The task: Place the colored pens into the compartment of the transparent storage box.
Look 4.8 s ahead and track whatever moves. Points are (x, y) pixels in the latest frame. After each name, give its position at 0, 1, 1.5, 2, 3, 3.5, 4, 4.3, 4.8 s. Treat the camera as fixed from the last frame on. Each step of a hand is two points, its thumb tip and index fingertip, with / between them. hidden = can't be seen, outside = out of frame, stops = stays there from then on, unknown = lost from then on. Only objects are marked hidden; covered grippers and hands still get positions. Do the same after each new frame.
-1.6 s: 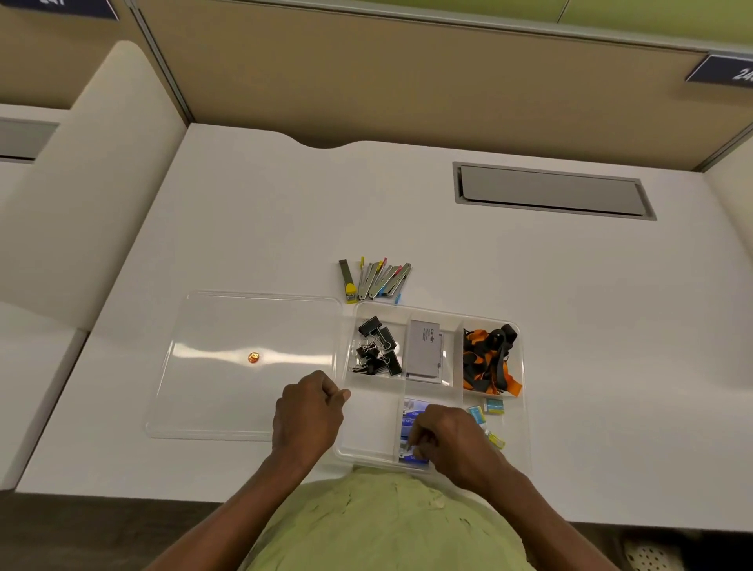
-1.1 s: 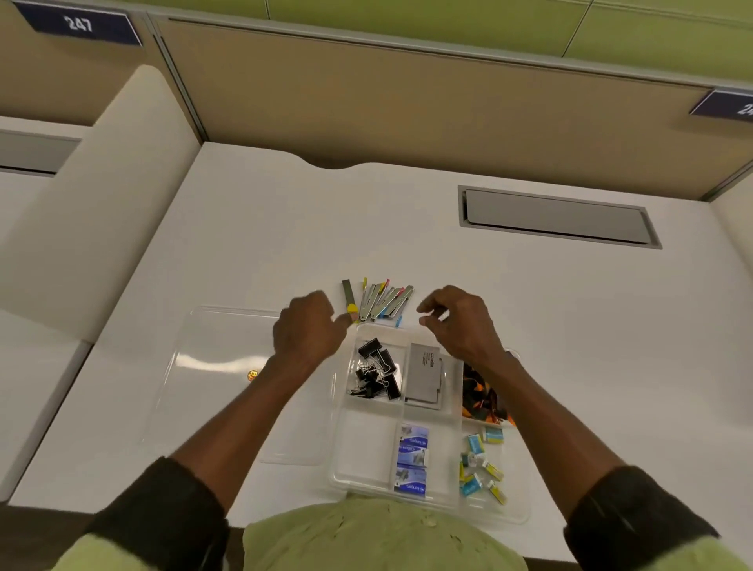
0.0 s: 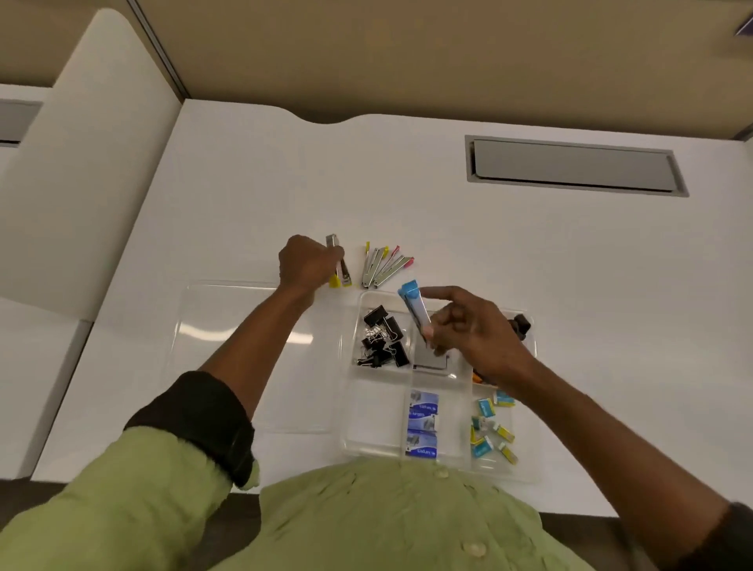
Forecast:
blue-tipped nail clipper: (416, 310) (355, 412) stops
yellow-tipped nail clipper: (338, 261) (322, 401) (358, 438) (382, 401) (373, 405) (371, 414) stops
pink-tipped nail clipper: (393, 270) (393, 270) (393, 270) (393, 270) (393, 270) (393, 270) (393, 270) (393, 258) (414, 272)
left hand: (339, 254)/(330, 268) (328, 392)/(314, 391) (366, 416)/(354, 412) (352, 395)/(339, 402) (356, 402)/(342, 410) (356, 403)/(339, 405) (370, 266)/(348, 264) (385, 277)/(362, 245) (384, 277)/(362, 248)
right hand: (424, 331)/(421, 295) (380, 404)/(374, 398) (372, 440)/(371, 417) (389, 403)/(396, 417) (374, 396)/(385, 388) (378, 429)/(387, 409) (402, 259)/(415, 257) (381, 268)/(414, 256) (410, 281)/(424, 270)

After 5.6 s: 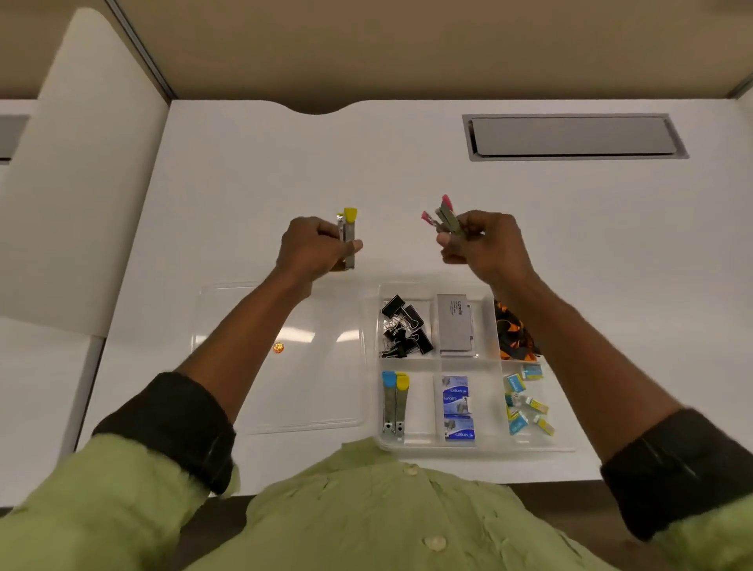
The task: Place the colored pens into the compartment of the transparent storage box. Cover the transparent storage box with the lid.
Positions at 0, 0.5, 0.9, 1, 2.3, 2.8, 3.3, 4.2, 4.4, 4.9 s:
pink-tipped nail clipper: (447, 219) (428, 393) (413, 401) (413, 397) stops
yellow-tipped nail clipper: (348, 238) (339, 357) (357, 382) (354, 391) hidden hidden hidden (432, 393) stops
transparent plastic lid: (278, 353) (278, 353) (278, 353) (278, 353) (278, 353) (278, 353) (278, 353) (275, 353) (258, 356) (331, 314)
left hand: (360, 249)/(343, 244) (354, 366)/(336, 353) (371, 389)/(348, 375) (368, 396)/(345, 383) (380, 399)/(370, 407) (380, 401)/(371, 406) (383, 399)/(363, 408) (243, 369)/(186, 370) (221, 360)/(168, 367) (293, 335)/(233, 325)
right hand: (442, 239)/(445, 234) (412, 398)/(425, 375) (412, 418)/(420, 381) (409, 419)/(418, 382) (427, 398)/(434, 387) (411, 408)/(402, 366) (401, 415)/(395, 372) (292, 387)/(329, 328) (275, 370)/(319, 323) (365, 327)/(409, 272)

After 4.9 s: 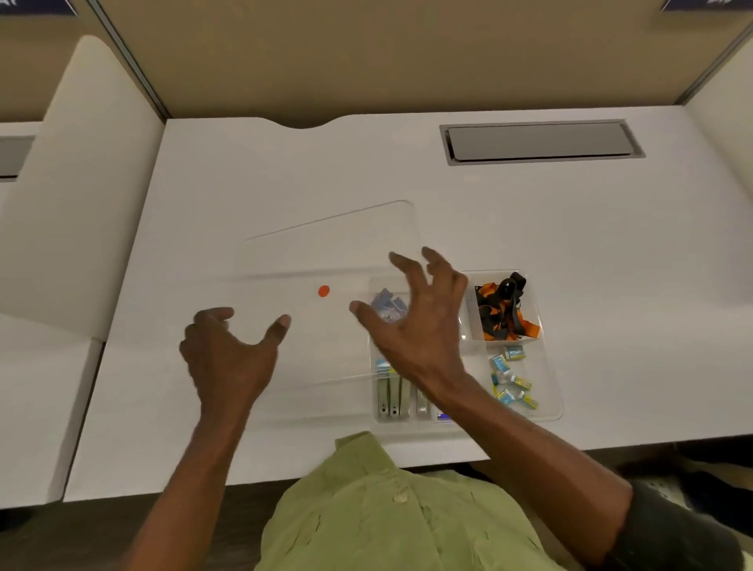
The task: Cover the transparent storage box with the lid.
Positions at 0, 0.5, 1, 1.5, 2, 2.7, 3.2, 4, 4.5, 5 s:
transparent plastic lid: (324, 300) (460, 335) (455, 344) (459, 345) (459, 342) (459, 323) (454, 324) (451, 315) stops
left hand: (289, 318)/(233, 314) (435, 374)/(390, 340) (430, 387)/(382, 360) (442, 368)/(377, 337) (438, 359)/(384, 314) (437, 323)/(380, 283) (426, 299)/(378, 255) (430, 315)/(388, 273) (431, 334)/(385, 288) (435, 323)/(383, 288)
right hand: (355, 302)/(393, 254) (504, 346)/(531, 306) (493, 368)/(519, 329) (503, 362)/(533, 320) (500, 361)/(532, 313) (491, 328)/(523, 273) (473, 304)/(503, 254) (469, 298)/(500, 248) stops

